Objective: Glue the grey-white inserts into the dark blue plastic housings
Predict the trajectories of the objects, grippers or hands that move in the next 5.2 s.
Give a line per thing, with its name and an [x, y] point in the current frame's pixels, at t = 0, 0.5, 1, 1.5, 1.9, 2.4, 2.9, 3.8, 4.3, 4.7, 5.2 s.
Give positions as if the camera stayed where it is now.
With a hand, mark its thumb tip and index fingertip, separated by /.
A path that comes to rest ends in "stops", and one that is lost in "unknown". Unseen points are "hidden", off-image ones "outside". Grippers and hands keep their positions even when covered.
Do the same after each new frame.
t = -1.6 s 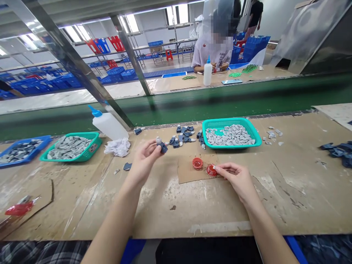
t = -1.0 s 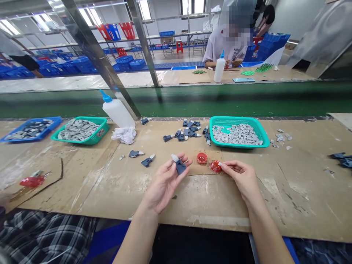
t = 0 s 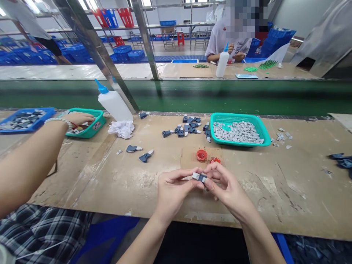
dark blue plastic housing: [201, 177] [196, 166] [141, 159] [135, 146] [137, 146] stops
dark blue plastic housing: [167, 133] [167, 133] [167, 133] [167, 133] [167, 132] [169, 150] [173, 164] [193, 167] [205, 175] [199, 164] [155, 157]
grey-white insert: [205, 180] [199, 172] hidden hidden hidden hidden hidden hidden hidden hidden hidden
grey-white insert: hidden hidden hidden hidden [233, 137] [229, 159] [219, 163] [221, 162] [210, 178] [201, 170] hidden
left hand: [203, 182]/[200, 174] [203, 179]/[202, 159] [146, 161]/[147, 154] [137, 152]/[138, 141] [167, 136]/[170, 128] [171, 154]/[170, 146] [173, 167]/[171, 158] [194, 170]/[192, 165] [205, 177]/[206, 167] [201, 172]/[200, 153] [129, 153]/[130, 141]
right hand: [202, 178]/[206, 177] [203, 174]/[201, 180] [226, 130]/[224, 128] [224, 129]/[223, 129] [236, 140]/[232, 137] [232, 160]/[231, 161] [219, 163]/[221, 163] [222, 164]/[224, 164] [209, 177]/[212, 177] [206, 166]/[207, 170] [225, 125]/[228, 127]

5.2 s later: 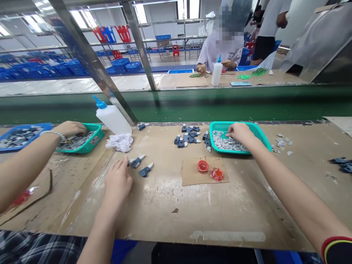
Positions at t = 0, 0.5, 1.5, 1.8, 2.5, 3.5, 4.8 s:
dark blue plastic housing: [157, 172] [126, 166] hidden hidden hidden hidden hidden
dark blue plastic housing: [177, 140] [179, 148] [185, 172] [208, 182] [206, 183] [125, 160] [125, 160]
dark blue plastic housing: hidden hidden [183, 144] [183, 144] [183, 144] [183, 144] [181, 175]
grey-white insert: hidden hidden [221, 172] [226, 179] [208, 188] hidden hidden
left hand: [129, 168]/[130, 155] [181, 137]/[177, 134] [182, 172]/[182, 164] [203, 182]/[200, 175] [210, 191]/[206, 171] [175, 145]/[173, 138] [180, 174]/[180, 166]
right hand: [225, 133]/[228, 135] [237, 133]/[232, 132] [221, 172]/[224, 175] [227, 179]/[229, 181] [208, 188]/[213, 190] [222, 136]/[220, 136] [220, 172]/[235, 175]

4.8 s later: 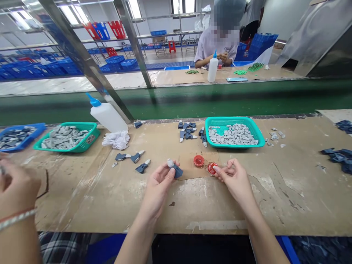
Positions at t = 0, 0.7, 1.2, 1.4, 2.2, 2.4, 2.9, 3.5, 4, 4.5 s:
dark blue plastic housing: [176, 170] [201, 179] [198, 176] [177, 165] [129, 155] [131, 152] [136, 147] stops
dark blue plastic housing: hidden hidden hidden hidden [182, 135] [182, 135] [184, 144] [189, 167] [204, 180] [183, 161]
grey-white insert: [214, 167] [205, 183] [203, 179] hidden hidden hidden hidden hidden hidden hidden
grey-white insert: hidden hidden hidden hidden [227, 154] [227, 167] [218, 165] [219, 166] [208, 182] hidden
left hand: [175, 169]/[176, 161] [201, 180]/[200, 173] [200, 181]/[197, 163] [178, 168]/[181, 157] [137, 158]/[135, 150] [144, 145]/[146, 140] [185, 139]/[186, 137] [187, 166]/[181, 163] [207, 185]/[198, 177] [185, 168]/[183, 154]
right hand: [215, 166]/[229, 169] [205, 181]/[221, 182] [210, 155]/[211, 164] [222, 128]/[220, 126] [230, 152]/[226, 150] [228, 167]/[226, 166] [219, 165]/[219, 166] [220, 167]/[221, 168] [207, 180]/[211, 181] [220, 149]/[216, 145]

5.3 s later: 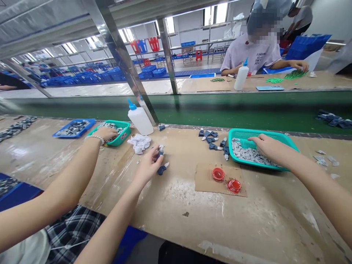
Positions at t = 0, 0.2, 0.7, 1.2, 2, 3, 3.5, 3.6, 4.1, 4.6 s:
dark blue plastic housing: [201, 133] [201, 133] [200, 130] [196, 152] [217, 184] [224, 183] [162, 151] [165, 147] stops
dark blue plastic housing: hidden hidden hidden [204, 137] [204, 137] [204, 137] [204, 137] [204, 137] [201, 139] [197, 142]
grey-white insert: hidden hidden [262, 192] [243, 184] [247, 185] [223, 188] hidden hidden hidden hidden
left hand: [163, 156]/[160, 145] [168, 145]/[168, 135] [206, 136]/[205, 131] [191, 151]/[193, 144] [214, 184]/[211, 177] [227, 196]/[224, 172] [161, 153]/[166, 145] [161, 152]/[167, 145] [199, 137]/[205, 140] [199, 143]/[197, 137]

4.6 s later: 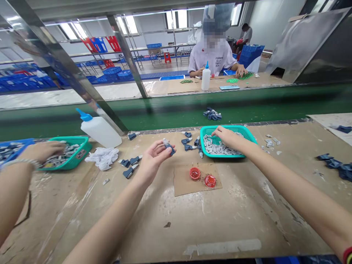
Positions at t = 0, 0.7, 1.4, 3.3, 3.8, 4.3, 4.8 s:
dark blue plastic housing: [170, 149] [162, 179] hidden hidden [172, 125] [169, 184] [193, 201]
bunch of dark blue housings: [212, 114] [212, 114] [191, 113] hidden [181, 139] stops
grey-white insert: hidden hidden hidden [218, 178] [214, 178] [215, 179] [205, 201]
left hand: [172, 150]/[170, 143] [161, 180]/[159, 173] [190, 109]/[189, 106] unknown
right hand: [218, 137]/[212, 137] [234, 141]/[229, 141] [221, 136]/[221, 139] [219, 178]/[221, 180] [214, 178]/[216, 181] [216, 180]/[219, 181] [208, 203]/[211, 207]

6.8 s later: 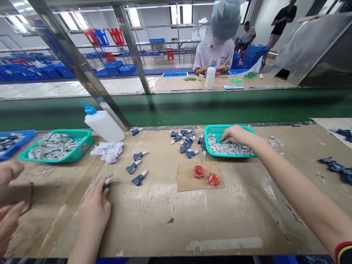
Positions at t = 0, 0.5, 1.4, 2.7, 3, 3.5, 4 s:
dark blue plastic housing: [184, 149] [187, 152] [177, 192] [205, 205] [208, 203] [178, 184] hidden
grey-white insert: hidden [230, 139] [219, 179] [211, 201] [212, 201] [176, 183] hidden
left hand: [106, 191]/[107, 180] [183, 156]/[188, 149] [168, 183]/[173, 178] [207, 200]/[203, 189] [207, 203]/[207, 195] [179, 183]/[178, 169] unknown
right hand: [225, 143]/[222, 143] [233, 139]/[227, 140] [220, 180]/[220, 181] [210, 199]/[216, 202] [210, 199]/[216, 203] [219, 161]/[214, 166] [218, 142]/[215, 141]

